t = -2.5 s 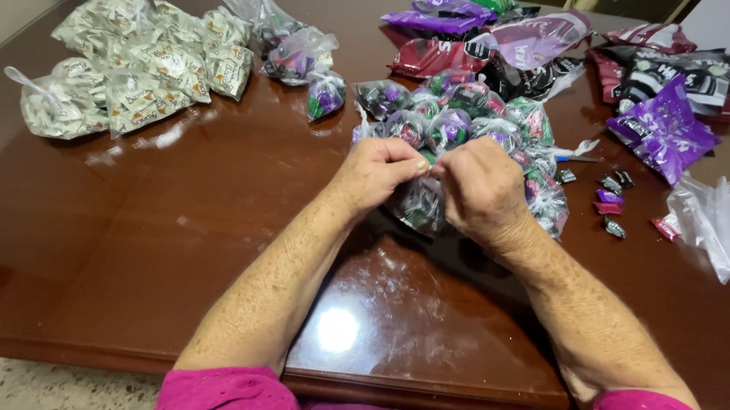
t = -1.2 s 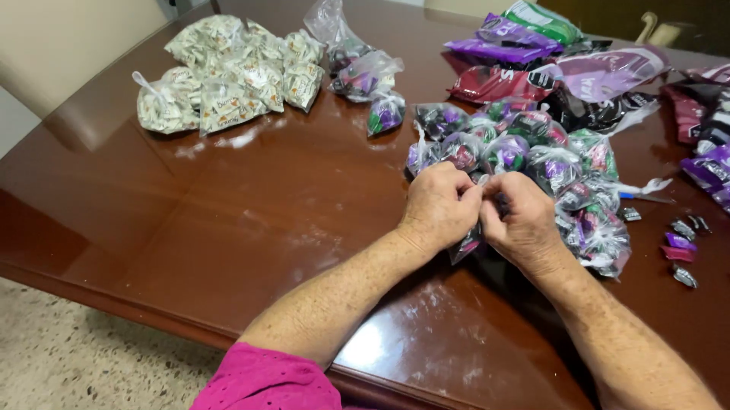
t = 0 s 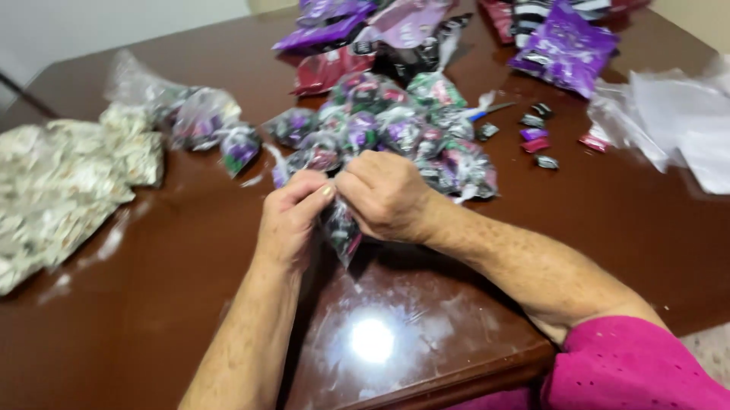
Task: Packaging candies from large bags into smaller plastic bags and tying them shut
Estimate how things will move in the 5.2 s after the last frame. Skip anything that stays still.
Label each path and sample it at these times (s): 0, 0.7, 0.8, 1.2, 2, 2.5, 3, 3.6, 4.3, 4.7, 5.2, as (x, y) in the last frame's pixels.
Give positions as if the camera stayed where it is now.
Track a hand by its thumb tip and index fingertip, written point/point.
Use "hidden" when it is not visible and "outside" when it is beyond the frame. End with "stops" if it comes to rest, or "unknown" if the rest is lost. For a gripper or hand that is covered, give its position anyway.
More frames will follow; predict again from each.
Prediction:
small clear bag of mixed candies: (341, 228) (352, 213) (344, 205) (380, 95) hidden hidden hidden hidden hidden hidden hidden
small clear bag of mixed candies: (203, 121) (203, 121) (203, 121) (201, 108) (308, 260) (318, 259) (314, 269) (318, 220) (330, 253) (342, 262) (331, 254)
left hand: (336, 192)/(338, 193) (347, 187)/(344, 183) (333, 177)/(329, 171) (210, 133)/(174, 115) (298, 193)/(279, 195) (310, 250)/(310, 244) (288, 241)/(290, 242) (270, 221)/(273, 229) (301, 249)/(283, 256) (314, 232)/(329, 232) (314, 224)/(315, 221)
right hand: (345, 199)/(339, 183) (353, 218)/(340, 181) (360, 199)/(346, 178) (382, 126)/(371, 114) (320, 206)/(295, 138) (324, 233)/(331, 242) (332, 292)/(343, 279) (320, 207)/(321, 214) (340, 240)/(352, 227) (320, 234)/(313, 241) (318, 222)/(327, 211)

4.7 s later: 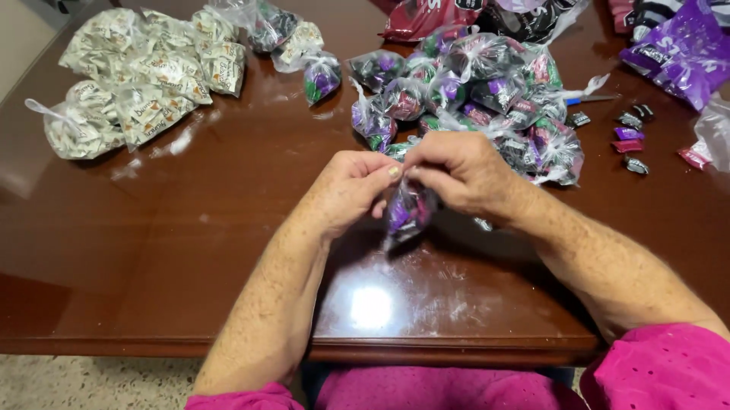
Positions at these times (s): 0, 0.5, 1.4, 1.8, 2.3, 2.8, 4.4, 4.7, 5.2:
small clear bag of mixed candies: (407, 211) (394, 202) (381, 209) (379, 204) (381, 214) (402, 204) (404, 189) (410, 177) (467, 71)
left hand: (399, 170)/(411, 175) (397, 164)/(398, 162) (391, 170)/(399, 172) (388, 170)/(387, 174) (392, 169)/(395, 178) (393, 159)/(396, 163) (395, 157)/(398, 160) (387, 161)/(386, 169) (435, 207)/(418, 210)
right hand: (410, 171)/(402, 176) (403, 163)/(416, 153) (397, 175)/(397, 160) (408, 179)/(414, 177) (390, 184)/(384, 182) (401, 173)/(406, 160) (407, 159)/(405, 152) (424, 150)/(435, 154) (520, 34)/(512, 29)

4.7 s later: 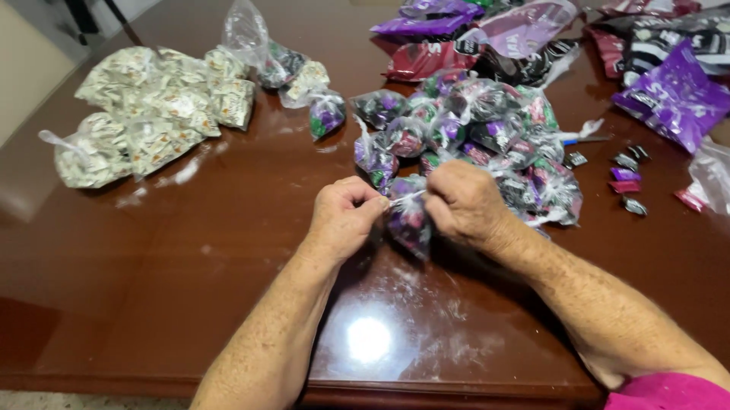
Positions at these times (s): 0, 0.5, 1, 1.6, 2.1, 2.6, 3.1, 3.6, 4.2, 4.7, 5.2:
small clear bag of mixed candies: (409, 222) (478, 117) hidden hidden hidden hidden hidden hidden hidden hidden hidden
small clear bag of mixed candies: (274, 61) (274, 61) (274, 61) (274, 61) (279, 57) (363, 248) (386, 308) (368, 284) (384, 292) (436, 248) (444, 238)
left hand: (386, 202)/(385, 209) (434, 249)/(417, 251) (402, 295)/(415, 260) (341, 202)/(343, 224) (330, 204)/(333, 225) (374, 201)/(376, 187) (442, 281)/(417, 190) (428, 257)/(417, 237) (413, 245)/(426, 232) (437, 280)/(416, 251) (422, 252)/(429, 248)
right hand: (423, 191)/(433, 196) (514, 87)/(506, 81) (267, 90)/(233, 42) outside/(299, 3) (280, 28)/(263, 36) (360, 178)/(316, 161) (397, 285)/(407, 286) (408, 256)/(429, 256) (407, 244)/(387, 233) (442, 218)/(452, 224) (425, 260)/(448, 248)

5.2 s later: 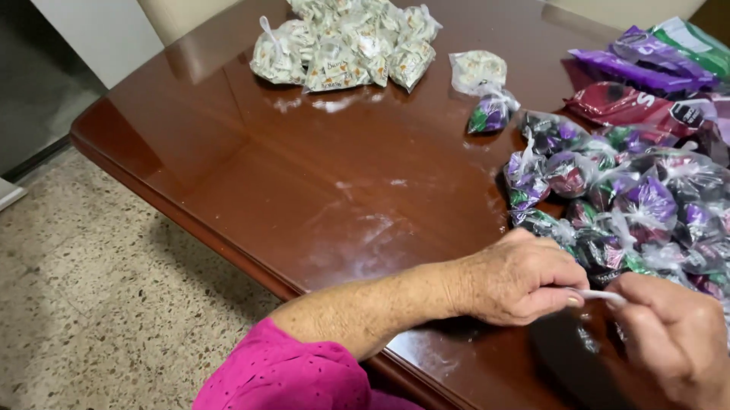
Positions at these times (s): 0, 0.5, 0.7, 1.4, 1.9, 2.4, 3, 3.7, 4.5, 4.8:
small clear bag of mixed candies: (587, 298) (529, 312) (559, 294) (535, 288) (557, 304) (509, 303) (504, 299) (535, 278) (547, 288) (551, 269)
left hand: (578, 300)/(580, 300) (573, 294)/(565, 318) (562, 308)/(540, 301) (531, 291)/(539, 288) (559, 273)/(560, 276) (527, 282)/(519, 284) (521, 282)/(517, 279) (547, 258)/(552, 258) (564, 277)/(546, 275) (563, 259)/(542, 257)
right hand: (577, 310)/(615, 313) (575, 304)/(582, 263) (603, 299)/(607, 282) (541, 302)/(546, 320) (582, 281)/(580, 260) (550, 280)/(549, 282) (536, 279)/(536, 286) (558, 265)/(555, 263) (559, 280)/(561, 295) (588, 284)/(581, 297)

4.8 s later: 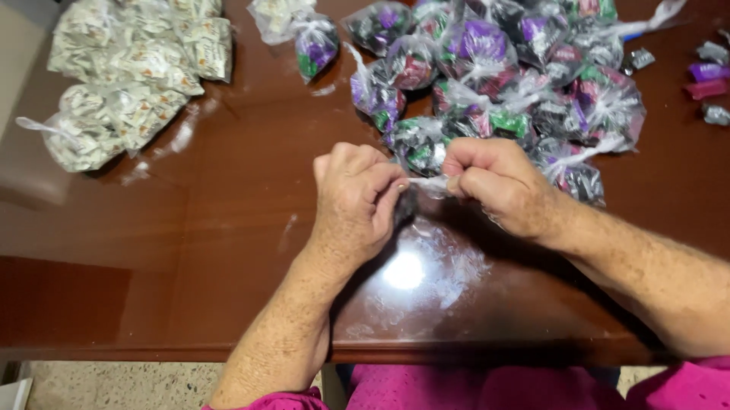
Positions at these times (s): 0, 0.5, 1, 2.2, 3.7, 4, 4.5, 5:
small clear bag of mixed candies: (408, 199) (435, 245) (441, 218) (481, 199) hidden hidden hidden hidden
small clear bag of purple and green candies: (316, 47) (316, 47) (311, 57) (721, 88) stops
small clear bag of mixed candies: (376, 26) (376, 26) (376, 26) (376, 26) (376, 26) (376, 26) (375, 17) (373, 8)
small clear bag of green and black candies: hidden hidden hidden (490, 135) (139, 207) (95, 227) (81, 236) (81, 236)
left hand: (414, 181)/(403, 186) (421, 199)/(434, 188) (433, 249)/(440, 224) (476, 218)/(472, 152) (203, 243)/(210, 182) (190, 225)/(133, 181) (262, 272)/(240, 226) (218, 235)/(211, 218)
right hand: (458, 181)/(461, 195) (442, 195)/(447, 214) (300, 96)/(282, 27) (507, 39)/(503, 23) (276, 172)/(253, 84) (361, 87)/(373, 20) (259, 20)/(257, 8) (357, 24)/(385, 2)

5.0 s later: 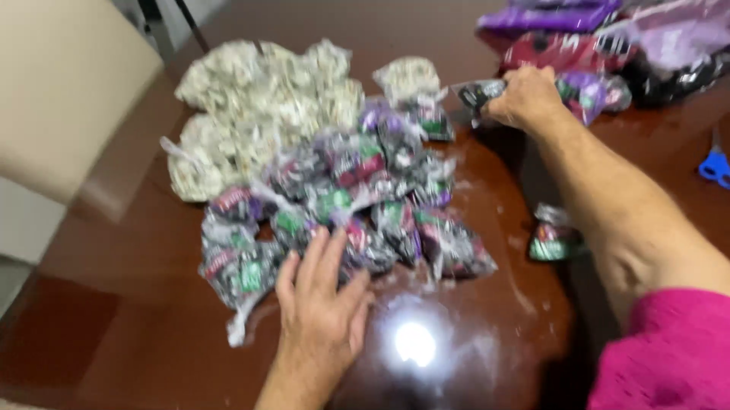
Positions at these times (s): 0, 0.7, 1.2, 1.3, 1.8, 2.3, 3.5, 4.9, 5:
small clear bag of cream candies: (408, 80) (408, 80) (408, 80) (408, 80) (408, 80) (408, 80) (416, 77) (553, 83) (553, 83)
small clear bag of green and black candies: (555, 236) (566, 248) (340, 104) (340, 104) (340, 104) (340, 104) (340, 104) hidden hidden
small clear bag of purple and green candies: (582, 93) (582, 93) (582, 93) (581, 92) (481, 79) (346, 124) stops
small clear bag of mixed candies: (614, 93) (614, 93) (614, 93) (614, 93) (614, 93) (615, 89) (389, 94) hidden hidden
left hand: (362, 294)/(364, 276) (372, 312)/(363, 282) (320, 292)/(306, 265) (317, 292)/(305, 268) (345, 268)/(336, 255) (354, 283)/(327, 251) (439, 314)/(443, 280) (453, 302)/(449, 276) (520, 342)/(523, 319)
right hand: (480, 111)/(504, 97) (570, 269)/(575, 255) (497, 124)/(507, 83) (542, 120)/(576, 86) (487, 99)/(507, 99) (549, 113)/(572, 101) (413, 89)/(412, 60) (614, 343)/(603, 283) (593, 345)/(592, 289)

